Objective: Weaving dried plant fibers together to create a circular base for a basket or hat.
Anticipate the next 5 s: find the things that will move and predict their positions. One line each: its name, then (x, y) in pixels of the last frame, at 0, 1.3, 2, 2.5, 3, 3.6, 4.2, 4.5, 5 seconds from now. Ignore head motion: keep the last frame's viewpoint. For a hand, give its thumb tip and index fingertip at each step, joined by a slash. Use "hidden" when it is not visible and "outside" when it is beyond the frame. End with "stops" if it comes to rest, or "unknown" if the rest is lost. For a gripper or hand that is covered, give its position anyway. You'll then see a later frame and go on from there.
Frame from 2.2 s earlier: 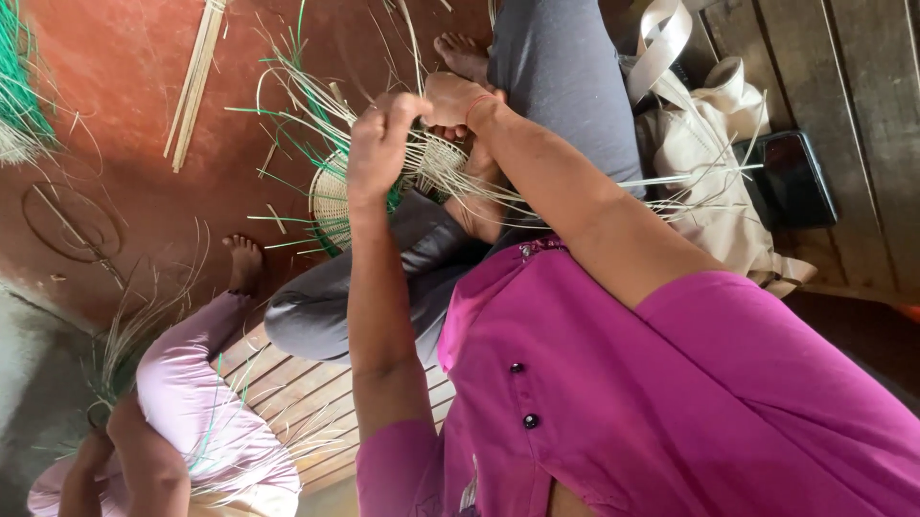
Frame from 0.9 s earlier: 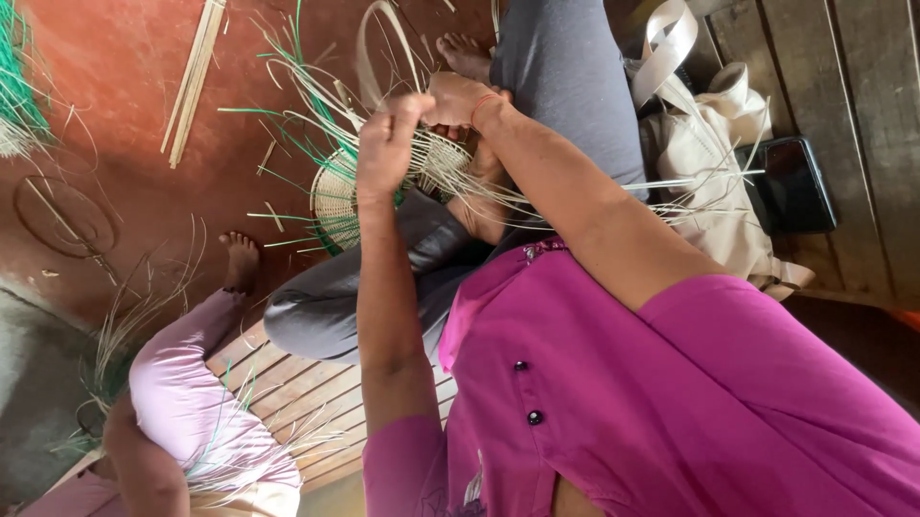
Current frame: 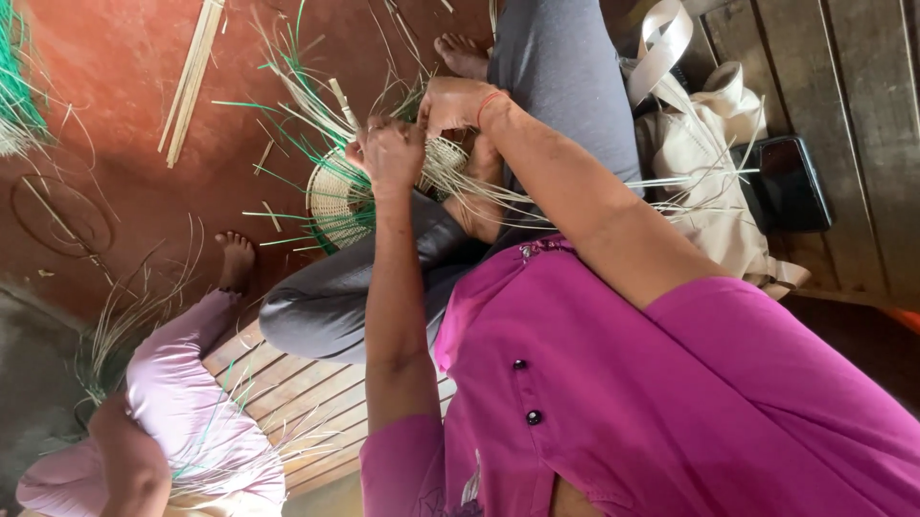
round woven basket base with green spokes: (381, 184) (388, 177) (383, 176) (390, 173) (394, 170) (398, 166) stops
bundle of thin pale fibers: (434, 167) (447, 162) (437, 137) (435, 138) (436, 138) (437, 133) (436, 122) stops
left hand: (420, 125)/(413, 136) (420, 119)/(409, 134) (384, 150)/(376, 147) (435, 164)/(432, 165) (434, 161)/(434, 157) (434, 159)/(436, 149) (428, 153)/(432, 154) (406, 141)/(406, 144) (418, 137)/(417, 138)
right hand: (436, 133)/(423, 131) (433, 101)/(433, 61) (449, 129)/(443, 119) (445, 141)/(434, 125) (445, 142)/(426, 121) (441, 146)/(452, 119) (445, 139)/(449, 109) (445, 143)/(449, 119) (447, 140)/(446, 107)

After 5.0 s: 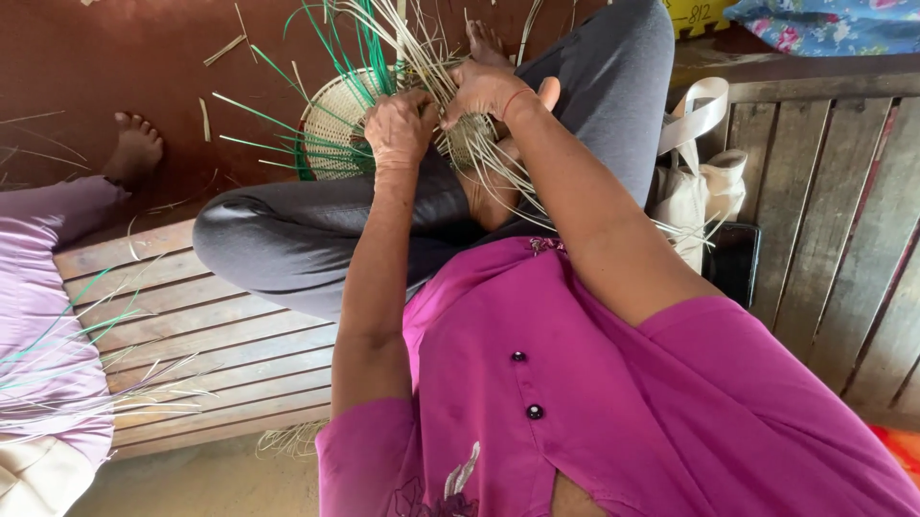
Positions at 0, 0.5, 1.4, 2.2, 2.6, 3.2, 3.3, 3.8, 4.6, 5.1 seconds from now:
round woven basket base with green spokes: (394, 129) (397, 125) (401, 125) (404, 122) (404, 117) (412, 117) (407, 120) (403, 122) (409, 143) (406, 139)
bundle of thin pale fibers: (443, 98) (444, 91) (447, 97) (459, 102) (459, 104) (468, 102) (466, 105) (462, 104) (427, 66) (426, 62)
long flat pale fiber strip: hidden hidden hidden hidden hidden hidden hidden hidden (397, 76) (317, 36)
left hand: (428, 106)/(425, 107) (418, 113)/(414, 113) (429, 131)/(425, 126) (379, 169)/(378, 171) (250, 171)/(244, 165) (220, 205)/(238, 191) (222, 214)/(236, 198) (218, 261)/(212, 253) (440, 133)/(432, 116) (444, 133)/(440, 122)
right hand: (448, 123)/(455, 92) (449, 118)/(450, 78) (449, 123)/(458, 81) (462, 92)/(463, 87) (465, 89)/(466, 95) (476, 88)/(475, 90) (476, 88)/(475, 93) (476, 94)/(476, 89) (423, 26)/(428, 40) (475, 128)/(474, 121)

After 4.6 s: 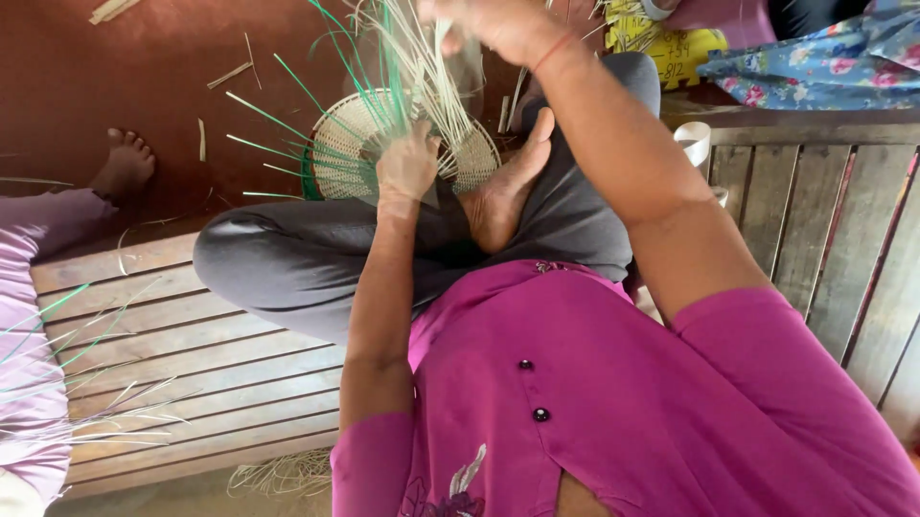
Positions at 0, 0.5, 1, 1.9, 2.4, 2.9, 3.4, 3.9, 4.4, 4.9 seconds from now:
bundle of thin pale fibers: (428, 69) (424, 72) (419, 72) (425, 68) (419, 78) (412, 77) (406, 71) (402, 67) stops
long flat pale fiber strip: (394, 86) (321, 43) (391, 53) (446, 82) (488, 102) (484, 145) (475, 77) (477, 87) (463, 74) (460, 80)
left hand: (433, 142)/(425, 126) (437, 141)/(433, 131) (431, 141)/(432, 133) (438, 140)/(438, 130) (446, 138)/(447, 143) (424, 137)/(432, 150) (441, 145)/(438, 149) (431, 139)/(423, 131) (443, 142)/(428, 129) (428, 139)/(415, 143)
right hand: (427, 31)/(430, 46) (467, 135)/(466, 128) (454, 140)/(459, 136) (465, 123)/(467, 121) (459, 134)/(463, 130) (450, 142)/(452, 136) (441, 110)/(445, 111) (449, 129)/(442, 126) (439, 109)/(442, 109) (444, 119)/(447, 120)

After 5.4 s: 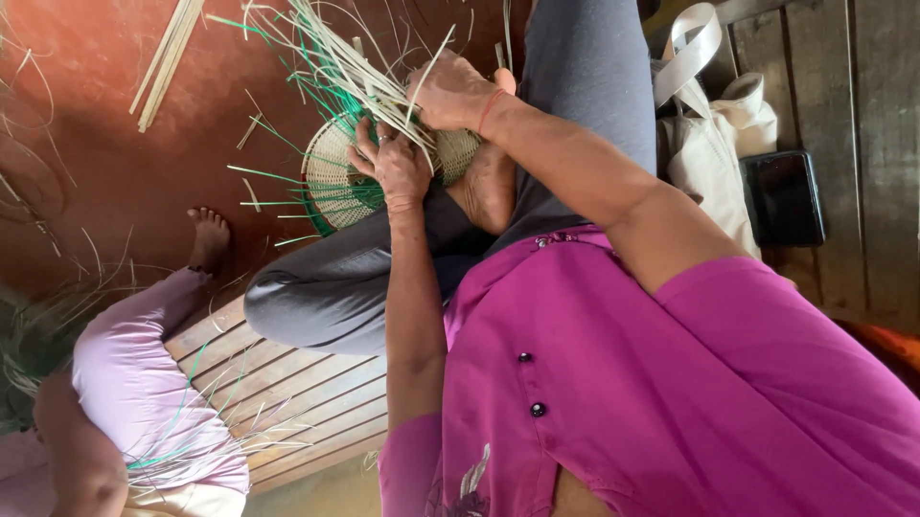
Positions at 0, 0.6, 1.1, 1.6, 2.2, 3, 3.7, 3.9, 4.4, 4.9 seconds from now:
long flat pale fiber strip: (428, 69) (408, 69) (400, 50) (414, 63) (416, 52) (430, 49) (415, 38) (416, 54) (410, 56) (424, 59)
left hand: (425, 137)/(413, 129) (422, 132)/(412, 131) (427, 134)/(409, 119) (412, 135)/(409, 135) (434, 135)/(419, 128) (426, 132)/(416, 139) (423, 133)/(422, 136) (426, 132)/(424, 138) (437, 129)/(424, 132) (428, 119)/(426, 130)
right hand: (427, 104)/(430, 106) (439, 125)/(433, 126) (410, 115)/(405, 106) (437, 113)/(432, 114) (421, 105)/(424, 101) (436, 120)/(434, 112) (431, 95)/(438, 98) (444, 101)/(428, 104) (425, 87)/(429, 90) (444, 100)/(429, 102)

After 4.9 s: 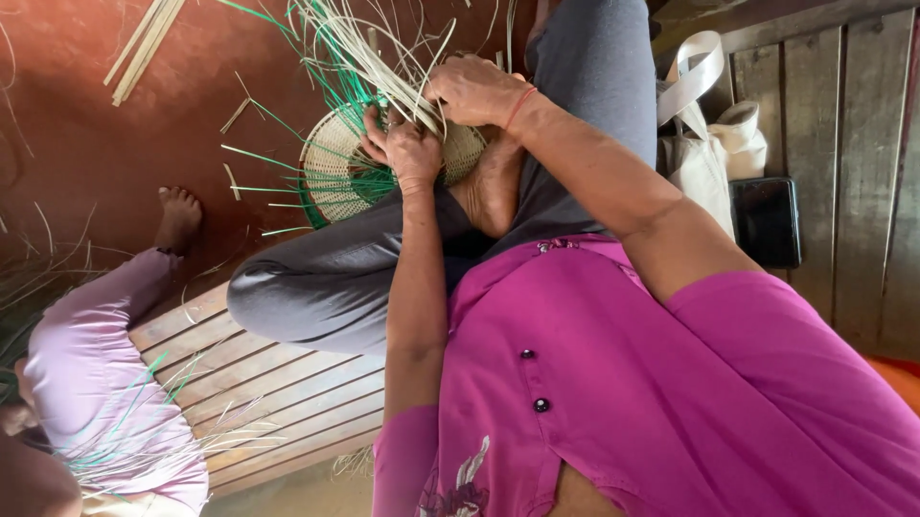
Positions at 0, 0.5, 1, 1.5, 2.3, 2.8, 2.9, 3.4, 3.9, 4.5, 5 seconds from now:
bundle of thin pale fibers: (384, 75) (383, 76) (383, 67) (384, 62) (384, 58) (378, 62) (378, 63) (366, 81) (422, 119) (450, 133) (451, 150)
long flat pale fiber strip: (436, 60) (422, 47) (436, 67) (437, 67) (442, 49) (421, 40) (420, 51) (407, 10) (407, 10) (439, 73) (391, 55)
left hand: (431, 121)/(426, 132) (436, 131)/(425, 134) (440, 120)/(422, 107) (432, 121)/(424, 116) (433, 125)/(428, 117) (431, 116)/(426, 121) (427, 113)/(415, 107) (360, 53)/(356, 46) (196, 52)/(185, 48) (429, 93)/(420, 51) (438, 104)/(433, 101)
right hand: (451, 103)/(436, 103) (428, 89)/(434, 87) (454, 97)/(456, 95) (450, 108)/(441, 101) (450, 93)/(435, 84) (431, 101)/(430, 103) (439, 116)/(439, 114) (419, 103)/(413, 78) (579, 227)/(591, 261) (458, 98)/(487, 100) outside/(387, 17)

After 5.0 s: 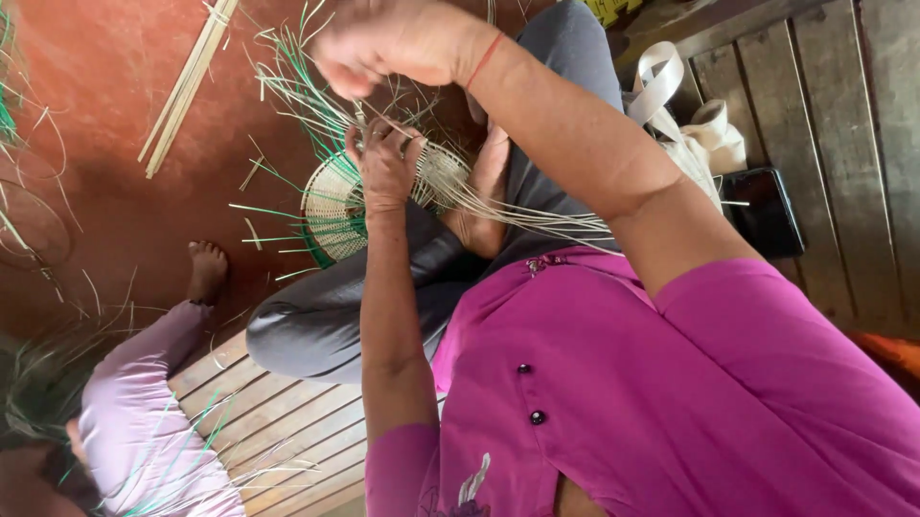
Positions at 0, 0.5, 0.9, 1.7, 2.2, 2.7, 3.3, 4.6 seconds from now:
bundle of thin pale fibers: (438, 180) (422, 174) (421, 172) (437, 176) (438, 183) stops
long flat pale fiber strip: (359, 106) (434, 109) (399, 113) (388, 52) (418, 118) (411, 123) stops
left hand: (421, 139)/(416, 137) (378, 130)/(368, 132) (370, 123)/(374, 141) (417, 138)/(411, 129) (427, 133)/(426, 136) (400, 129)/(397, 130) (422, 140)/(419, 147) (421, 146)/(416, 148)
right hand: (349, 61)/(349, 75) (437, 146)/(425, 139) (434, 150)/(433, 142) (427, 133)/(423, 129) (443, 122)/(455, 131) (438, 147)/(444, 152) (436, 154)/(432, 149) (434, 151)/(430, 153)

